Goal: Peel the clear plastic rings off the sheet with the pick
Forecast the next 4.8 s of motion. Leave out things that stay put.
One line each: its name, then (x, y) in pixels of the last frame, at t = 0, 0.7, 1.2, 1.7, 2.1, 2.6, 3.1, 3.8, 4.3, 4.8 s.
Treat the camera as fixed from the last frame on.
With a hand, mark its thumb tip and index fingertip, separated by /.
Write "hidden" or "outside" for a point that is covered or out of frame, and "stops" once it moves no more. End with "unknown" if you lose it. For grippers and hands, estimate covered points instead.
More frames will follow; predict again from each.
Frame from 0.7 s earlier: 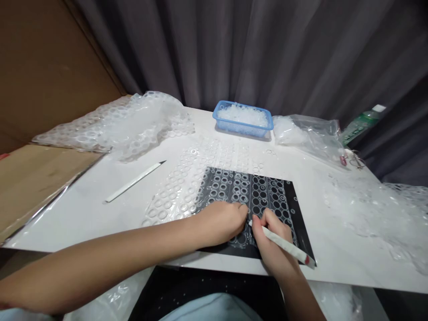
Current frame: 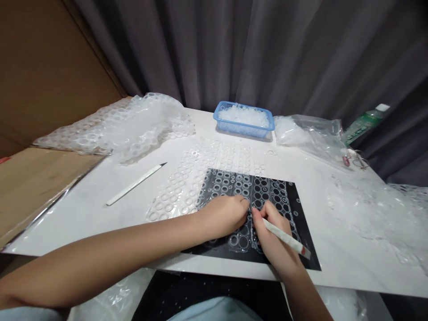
white pen-shaped pick with red end: (281, 235) (284, 208) (302, 201) (281, 201) (280, 192) (277, 193) (279, 189) (270, 173) (273, 174) (274, 173)
left hand: (244, 213)/(241, 213) (240, 198)/(240, 200) (241, 203)/(244, 203) (243, 205)/(243, 206) (240, 172)/(234, 184) (245, 197)/(241, 197) (243, 170)/(235, 177) (241, 167)/(239, 173) (246, 178)/(243, 180) (243, 149)/(235, 158)
right hand: (255, 209)/(264, 224) (259, 187)/(260, 197) (271, 183)/(269, 193) (254, 193)/(265, 202) (253, 191)/(262, 197) (253, 187)/(261, 194) (253, 181)/(262, 189) (253, 180)/(258, 181) (252, 171)/(259, 177) (254, 169)/(261, 175)

